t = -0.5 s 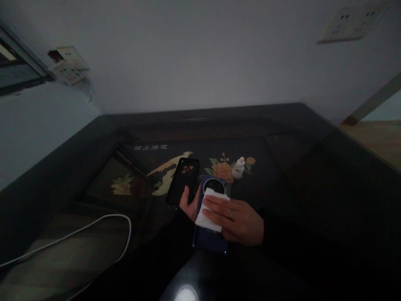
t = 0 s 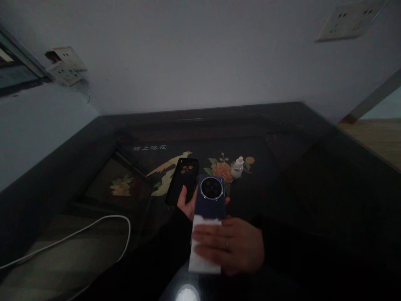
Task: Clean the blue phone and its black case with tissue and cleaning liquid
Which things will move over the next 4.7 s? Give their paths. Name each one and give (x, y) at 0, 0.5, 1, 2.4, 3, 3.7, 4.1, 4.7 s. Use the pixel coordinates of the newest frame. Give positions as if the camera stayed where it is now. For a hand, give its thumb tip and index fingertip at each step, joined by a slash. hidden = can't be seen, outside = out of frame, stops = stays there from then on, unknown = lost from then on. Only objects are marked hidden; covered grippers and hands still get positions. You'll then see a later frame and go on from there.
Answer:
blue smartphone: (209, 211) (209, 210) (206, 208) (202, 212) (202, 208) (202, 216) (202, 216) (207, 222)
folded white tissue: (206, 244) (207, 256) (212, 220) (220, 196) (213, 260) (222, 196) (224, 192) (227, 186)
right hand: (217, 267)/(197, 245) (220, 275)/(199, 250) (222, 251)/(204, 231) (226, 219)/(211, 204) (229, 285)/(203, 260) (230, 217)/(214, 200) (230, 213)/(216, 198) (232, 201)/(219, 189)

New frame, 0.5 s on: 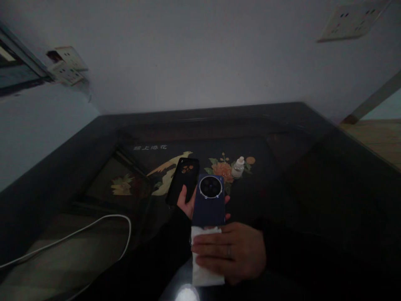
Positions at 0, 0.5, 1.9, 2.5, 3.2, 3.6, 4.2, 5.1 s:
blue smartphone: (209, 210) (206, 208) (202, 212) (202, 208) (202, 216) (202, 216) (207, 222) (213, 231)
folded white tissue: (207, 256) (212, 220) (220, 196) (213, 260) (222, 196) (224, 193) (227, 187) (219, 201)
right hand: (220, 275)/(199, 250) (222, 251)/(204, 231) (226, 219)/(211, 204) (229, 284)/(203, 260) (230, 217)/(215, 200) (230, 213)/(216, 198) (232, 201)/(219, 189) (225, 219)/(210, 206)

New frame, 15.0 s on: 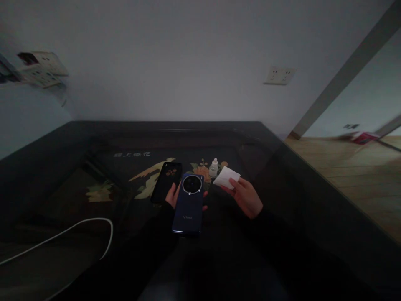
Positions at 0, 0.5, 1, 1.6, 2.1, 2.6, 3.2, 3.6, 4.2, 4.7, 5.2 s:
blue smartphone: (189, 204) (189, 205) (189, 193) (188, 184) (199, 185) (203, 178) (192, 189) (189, 170) (184, 172) (182, 177) (179, 178)
black phone case: (167, 183) (167, 183) (167, 183) (167, 183) (167, 183) (167, 183) (166, 184) (167, 182) (169, 175) (177, 183) (177, 181)
folded white tissue: (226, 178) (220, 189) (224, 189) stops
left hand: (176, 182)/(188, 178) (176, 183)/(191, 178) (181, 175)/(183, 166) (187, 174)/(172, 168) (189, 176)/(185, 173) (172, 166)/(178, 161) (161, 170)/(163, 168) unknown
right hand: (231, 178)/(222, 175) (231, 193)/(217, 194) (199, 204)/(198, 196) (195, 202)/(191, 179) (201, 209)/(205, 174) (201, 201)/(209, 172) (195, 215)/(200, 182) (191, 191)/(200, 165) (186, 189)/(192, 166) (184, 186)/(187, 166) (191, 187)/(186, 189)

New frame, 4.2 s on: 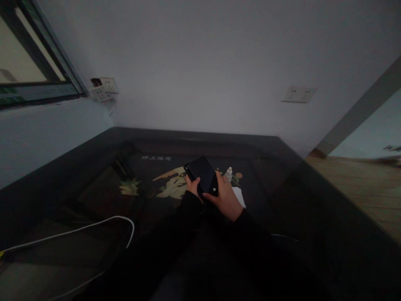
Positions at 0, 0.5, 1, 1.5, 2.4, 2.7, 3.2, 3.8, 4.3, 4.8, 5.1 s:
blue smartphone: (204, 176) (202, 180) (201, 181) (201, 180) (214, 196) (213, 196) (206, 190) (212, 189) stops
black phone case: (192, 177) (198, 185) (199, 183) (201, 182) (215, 196) (214, 196) hidden hidden hidden hidden hidden
left hand: (200, 177)/(192, 171) (202, 178)/(194, 170) (197, 171)/(194, 166) (200, 174)/(195, 165) (218, 190)/(214, 176) (217, 190)/(214, 176) (208, 182)/(200, 172) (210, 186)/(204, 176) (211, 188)/(202, 178) (211, 188)/(200, 177) (209, 189)/(199, 176)
right hand: (206, 192)/(212, 172) (205, 188)/(208, 172) (212, 190)/(206, 191) (211, 190)/(211, 197) (227, 172)/(221, 174) (226, 172)/(220, 173) (224, 177)/(223, 170) (220, 199)/(220, 185) stops

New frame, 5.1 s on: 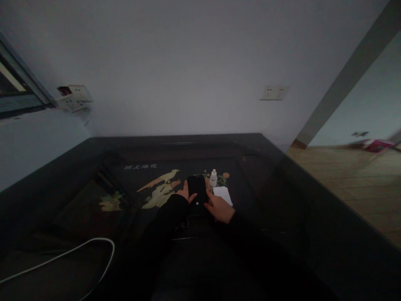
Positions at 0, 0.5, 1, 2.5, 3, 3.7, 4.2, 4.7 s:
left hand: (195, 194)/(185, 181) (187, 198)/(188, 187) (188, 201)/(191, 188) (182, 190)/(180, 181) (189, 196)/(182, 181) (189, 195)/(180, 181) (191, 198)/(183, 181) (192, 202)/(188, 184)
right hand: (206, 202)/(205, 191) (225, 206)/(218, 199) (221, 205)/(214, 198) (209, 193)/(207, 186) (211, 197)/(206, 188) stops

